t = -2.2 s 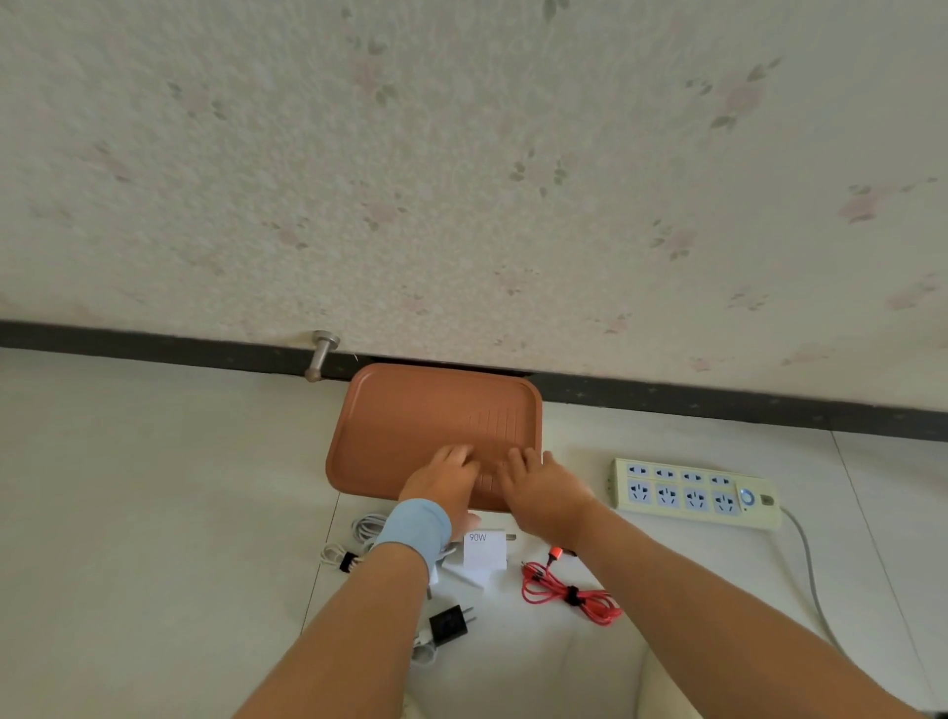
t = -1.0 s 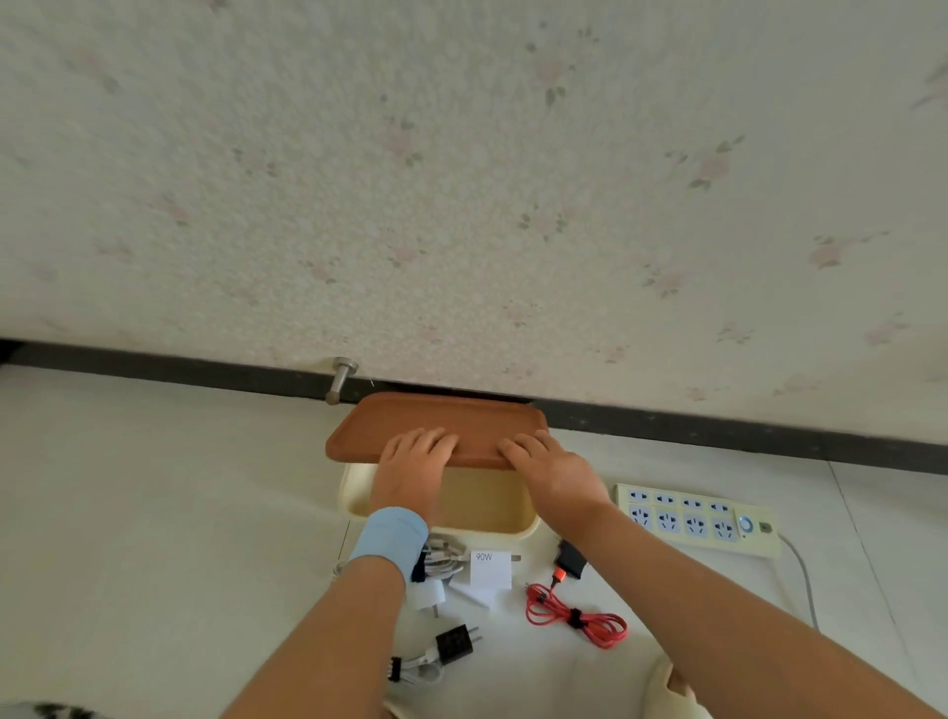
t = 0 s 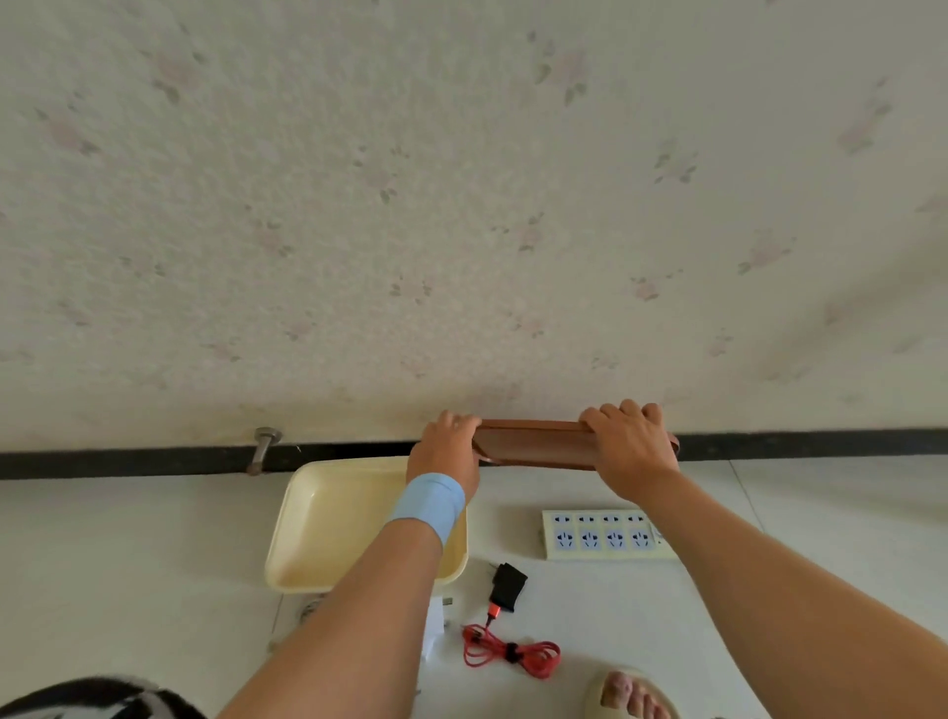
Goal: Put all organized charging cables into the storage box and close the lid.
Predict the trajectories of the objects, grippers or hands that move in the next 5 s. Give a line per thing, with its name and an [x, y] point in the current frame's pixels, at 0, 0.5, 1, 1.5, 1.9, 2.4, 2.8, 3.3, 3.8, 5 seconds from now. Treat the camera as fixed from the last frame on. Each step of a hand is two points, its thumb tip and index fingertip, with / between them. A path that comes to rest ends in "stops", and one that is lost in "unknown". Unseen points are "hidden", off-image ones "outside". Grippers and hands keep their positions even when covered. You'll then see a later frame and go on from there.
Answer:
brown plastic lid: [555, 445] [570, 465] [576, 457] stops
white 90W charger with coiled cable: [436, 611] [436, 611] [436, 611] [436, 611] [407, 618] [388, 571] [387, 506] [388, 557] [380, 556] [380, 556]
white 120W charger with coiled cable: [431, 640] [431, 640] [431, 640] [431, 640] [431, 640] [431, 640] [431, 640] [431, 640] [401, 620] [376, 528]
left hand: [467, 448]/[476, 418] [496, 472]/[494, 417] [428, 506]/[430, 466] [357, 569]/[381, 545] [371, 606]/[378, 600] [337, 599]/[339, 590] [317, 520]/[347, 490] [342, 557]/[350, 550] [359, 604]/[372, 604] [322, 538]/[325, 518]
right hand: [604, 437]/[582, 422] [590, 448]/[565, 407] [473, 498]/[451, 474] [428, 570]/[423, 534] [403, 639]/[433, 608] [406, 579]/[403, 540] [405, 523]/[408, 491] [429, 559]/[409, 531] [395, 613]/[407, 617] [393, 543]/[385, 508]

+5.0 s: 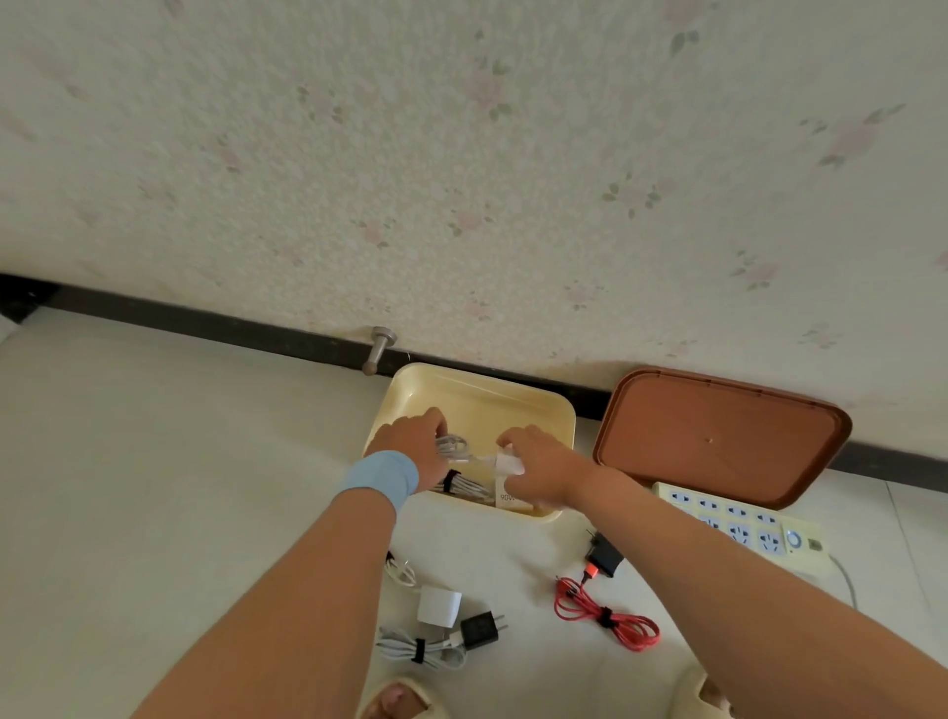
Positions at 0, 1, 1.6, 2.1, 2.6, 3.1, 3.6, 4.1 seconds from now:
small white charger with coiled cable: [418, 592] [418, 592] [418, 592] [418, 592] [416, 595] [423, 550] [471, 440] [452, 418]
left hand: [438, 457]/[442, 438] [446, 461]/[454, 442] [473, 527]/[464, 461] [474, 500]/[473, 450] [398, 587]/[427, 544] [417, 544]/[412, 536] [447, 444]/[451, 427] [420, 439]/[434, 411]
right hand: [511, 481]/[500, 441] [522, 458]/[498, 435] [482, 515]/[496, 444] [497, 526]/[486, 457] [433, 620]/[452, 579] [458, 574]/[454, 535] [497, 459]/[509, 433] [490, 444]/[479, 413]

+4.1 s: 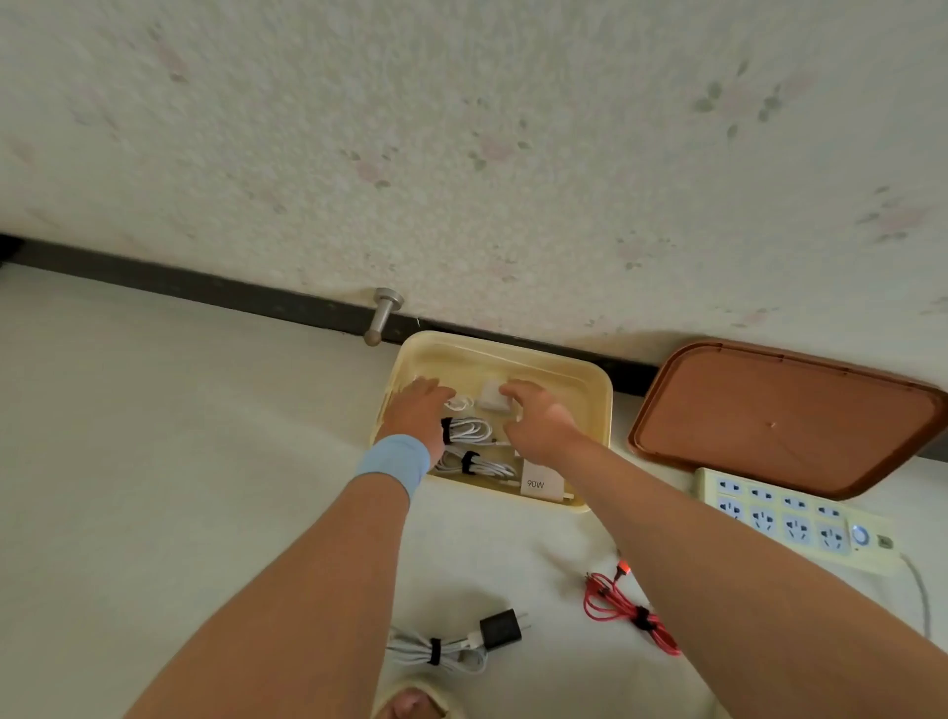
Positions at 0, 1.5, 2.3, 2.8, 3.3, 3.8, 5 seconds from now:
black charger with white cable: [459, 642] [548, 566] [551, 511] [470, 340] [462, 371] [480, 398] [483, 371]
black charger with red cable: [627, 603] [627, 603] [645, 667] [565, 468] [515, 422] [507, 426] [519, 401]
left hand: [432, 420]/[448, 386] [532, 592]/[529, 566] [559, 542]/[547, 535] [472, 365]/[470, 372] [459, 396]/[446, 399] [464, 404]/[475, 387] [473, 419]/[475, 419]
right hand: [512, 424]/[499, 389] [605, 577]/[583, 548] [662, 597]/[622, 548] [580, 465]/[586, 424] [564, 442]/[545, 403] [529, 413]/[505, 376] [573, 422]/[554, 383]

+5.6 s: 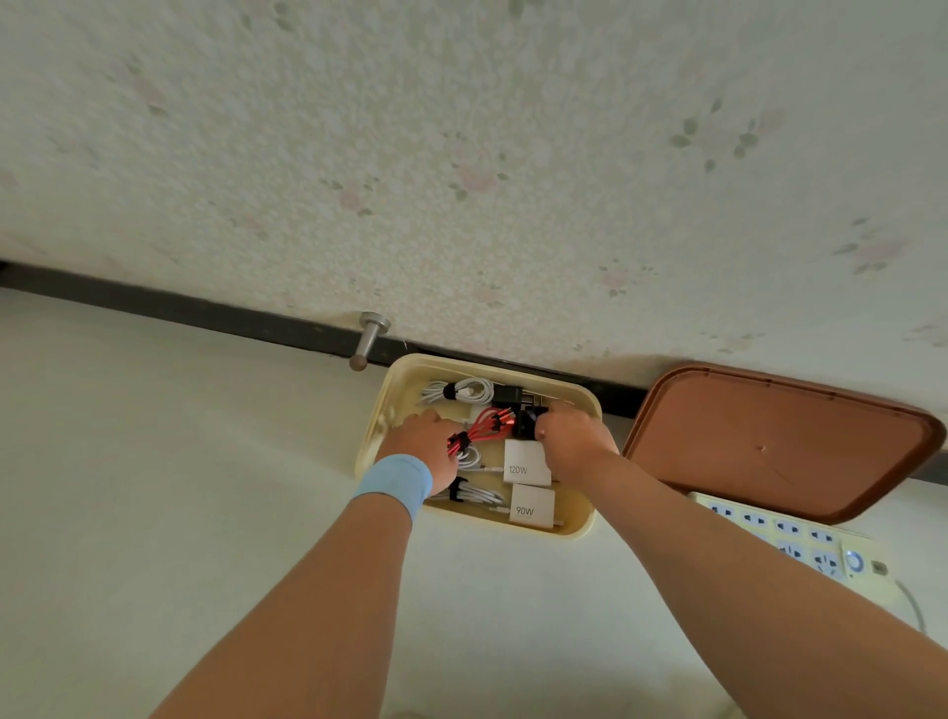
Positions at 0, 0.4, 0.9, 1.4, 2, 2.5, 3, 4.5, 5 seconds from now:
brown plastic lid: [778, 443] [778, 443] [765, 445] [763, 440] [543, 425] [498, 447] [485, 443] [497, 464] [496, 462]
black charger with red cable: [496, 427] [561, 464] [561, 464] [561, 464] [561, 464] hidden hidden hidden hidden
left hand: [452, 448]/[462, 428] [534, 399]/[546, 379] [704, 423]/[693, 355] [690, 372]/[721, 370] [447, 457]/[459, 407] [440, 499]/[411, 430] [413, 465]/[381, 416] [468, 492]/[471, 373] [473, 470]/[403, 397]
right hand: [564, 445]/[542, 433] [615, 407]/[596, 404] [779, 442]/[763, 368] [768, 422]/[772, 397] [573, 477]/[535, 426] [492, 504]/[496, 441] [544, 470]/[567, 416] [523, 517]/[550, 391] [521, 503]/[593, 412]

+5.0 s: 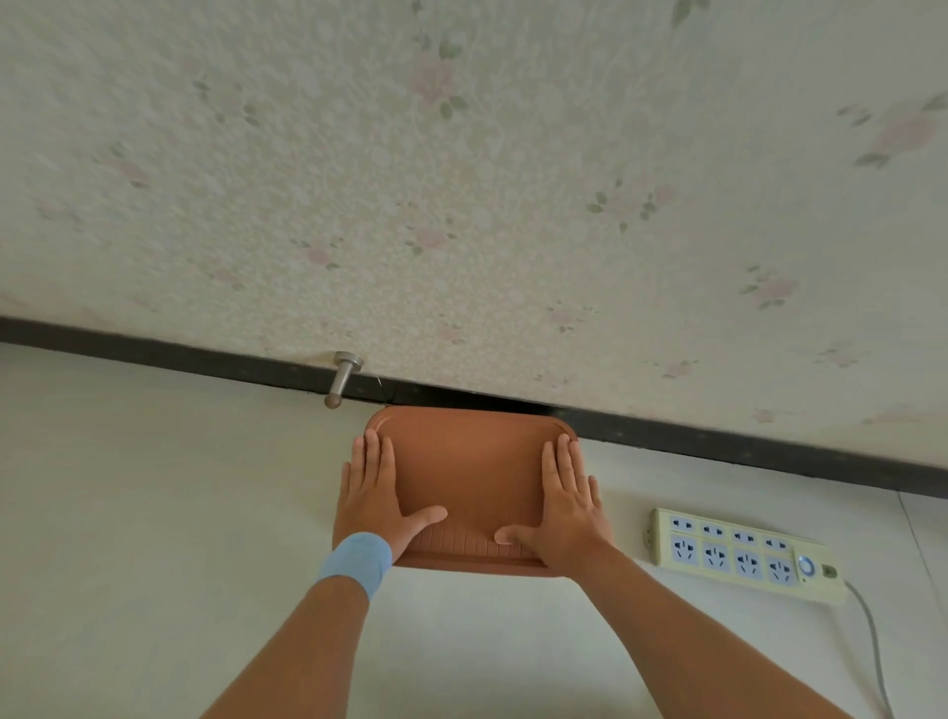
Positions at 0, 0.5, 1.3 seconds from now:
left hand: [445, 499]/[377, 431] [441, 490]/[382, 440] [392, 530]/[398, 474]
right hand: [492, 529]/[556, 437] [496, 512]/[544, 441] [525, 558]/[535, 501]

